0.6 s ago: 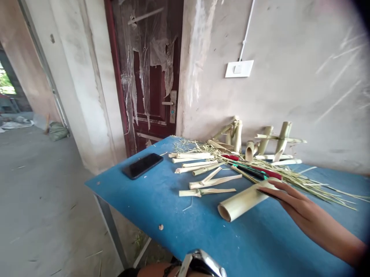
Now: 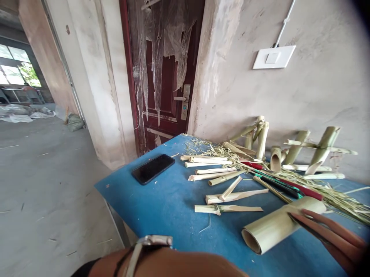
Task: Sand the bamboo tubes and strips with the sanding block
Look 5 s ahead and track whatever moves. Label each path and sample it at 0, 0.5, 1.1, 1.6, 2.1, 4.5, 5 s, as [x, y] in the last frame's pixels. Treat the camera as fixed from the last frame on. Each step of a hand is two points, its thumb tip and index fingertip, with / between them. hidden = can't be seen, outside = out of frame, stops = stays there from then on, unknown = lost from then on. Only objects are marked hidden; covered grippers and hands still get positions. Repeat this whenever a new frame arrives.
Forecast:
tapered split bamboo strip: [207, 160] [208, 159] [231, 162] [284, 217] hidden hidden [244, 211]
dark folded sandpaper block: hidden [294, 220] [317, 232] outside outside [343, 258] [344, 257]

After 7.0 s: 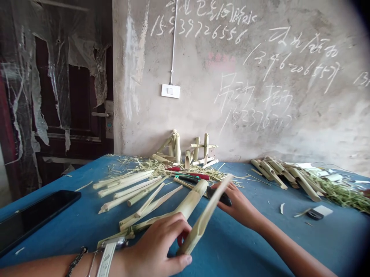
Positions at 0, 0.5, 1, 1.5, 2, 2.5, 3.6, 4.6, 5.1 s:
tapered split bamboo strip: [203, 219] [184, 203] [194, 221] [195, 221] [192, 227] [194, 246] [193, 231] [188, 229] [185, 233]
dark folded sandpaper block: [221, 196] [221, 185] [213, 206] [218, 193] [211, 206] [211, 226] [217, 195] [209, 198] [199, 232]
left hand: [182, 256]/[185, 246] [183, 220]/[183, 233] [185, 241]/[189, 234] [184, 248]/[188, 240] [183, 256]/[190, 247] [187, 266]/[188, 258] [185, 258]/[187, 251] [185, 248]/[184, 247] [183, 248]/[187, 244]
right hand: [213, 199]/[211, 190] [218, 188]/[221, 186] [214, 211]/[210, 198] [217, 204]/[211, 194] [214, 215]/[210, 202] [212, 232]/[205, 211] [225, 202]/[211, 185] [216, 210]/[199, 189] [211, 224]/[190, 209]

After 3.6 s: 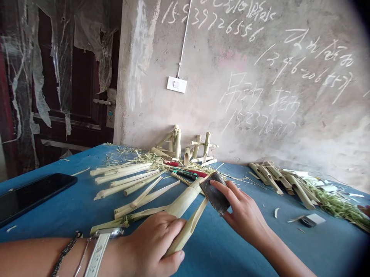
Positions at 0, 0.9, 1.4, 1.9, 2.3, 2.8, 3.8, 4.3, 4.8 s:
tapered split bamboo strip: [190, 225] [185, 223] [182, 227] [184, 224] [185, 222] [184, 222] [185, 221] [190, 220] [191, 215]
dark folded sandpaper block: [216, 193] [208, 195] [195, 227] [204, 208] [213, 211] [221, 187] [213, 214] [214, 218] [214, 223]
left hand: [179, 252]/[182, 245] [181, 242]/[180, 240] [178, 242]/[182, 238] unknown
right hand: [224, 200]/[211, 182] [214, 208]/[199, 185] [208, 221]/[188, 204] [211, 215]/[194, 193] [215, 217]/[197, 196] [221, 199]/[211, 217] [212, 222]/[236, 234] unknown

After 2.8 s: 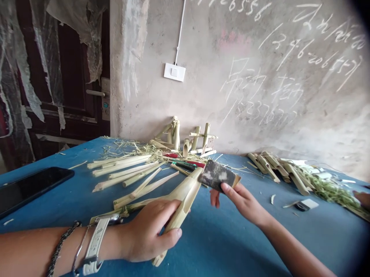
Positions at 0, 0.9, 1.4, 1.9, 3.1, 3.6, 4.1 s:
tapered split bamboo strip: [182, 211] [182, 210] [188, 208] [189, 204] [191, 208] [195, 207] [192, 204]
dark folded sandpaper block: [219, 177] [211, 202] [211, 206] [211, 211] [215, 197] [215, 212] [217, 197]
left hand: [178, 227]/[182, 221] [183, 227]/[183, 214] [183, 226]/[184, 219] [182, 236]/[187, 214] [185, 241]/[192, 204] [184, 237]/[183, 239] [184, 236]/[182, 236]
right hand: [219, 189]/[209, 205] [210, 210]/[233, 221] unknown

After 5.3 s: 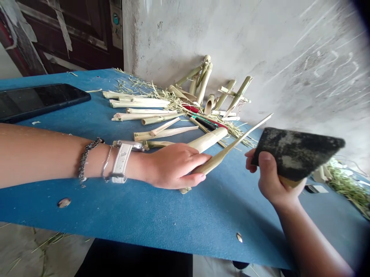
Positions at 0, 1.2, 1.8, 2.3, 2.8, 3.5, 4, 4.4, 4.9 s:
tapered split bamboo strip: [223, 155] [225, 156] [223, 156] [224, 155] [253, 142] [235, 147] [230, 149] [227, 151] [224, 153]
dark folded sandpaper block: [296, 154] [230, 200] [228, 199] [229, 189] [209, 184] [202, 187] [203, 190] [251, 175] [240, 176]
left hand: [204, 177]/[199, 174] [211, 170]/[210, 166] [211, 167]/[208, 168] [213, 164]/[205, 173] [213, 164]/[208, 170] [204, 167]/[204, 171] unknown
right hand: [256, 153]/[246, 159] [217, 183]/[222, 195] [215, 182]/[222, 196] [218, 179]/[218, 188] [219, 174]/[203, 157] [213, 184]/[194, 159] [218, 184]/[199, 163] [244, 169]/[255, 144] [233, 165]/[231, 142]

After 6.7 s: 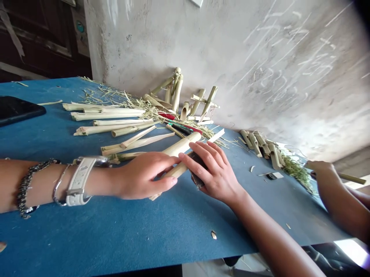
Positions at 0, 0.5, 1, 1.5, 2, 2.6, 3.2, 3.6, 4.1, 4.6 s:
tapered split bamboo strip: [180, 168] [178, 170] [175, 174] [173, 175] [172, 176] [173, 178] [210, 149] [214, 146] [215, 145] [217, 145]
dark folded sandpaper block: [198, 171] [196, 166] [195, 166] [195, 165] [193, 167] [191, 167] [189, 175] [193, 176] [194, 175] [197, 177]
left hand: [177, 178]/[168, 179] [176, 179]/[177, 173] [173, 177]/[169, 178] [174, 178]/[166, 181] [174, 180]/[166, 182] [172, 183]/[185, 157] [171, 180]/[195, 154] [171, 180]/[194, 157] [171, 180]/[194, 155] [172, 180]/[199, 158]
right hand: [192, 169]/[178, 155] [193, 166]/[175, 156] [192, 171]/[174, 161] [192, 174]/[172, 162] [191, 174]/[171, 164] [185, 176]/[170, 167] [185, 181]/[172, 174] [186, 183]/[173, 175] stops

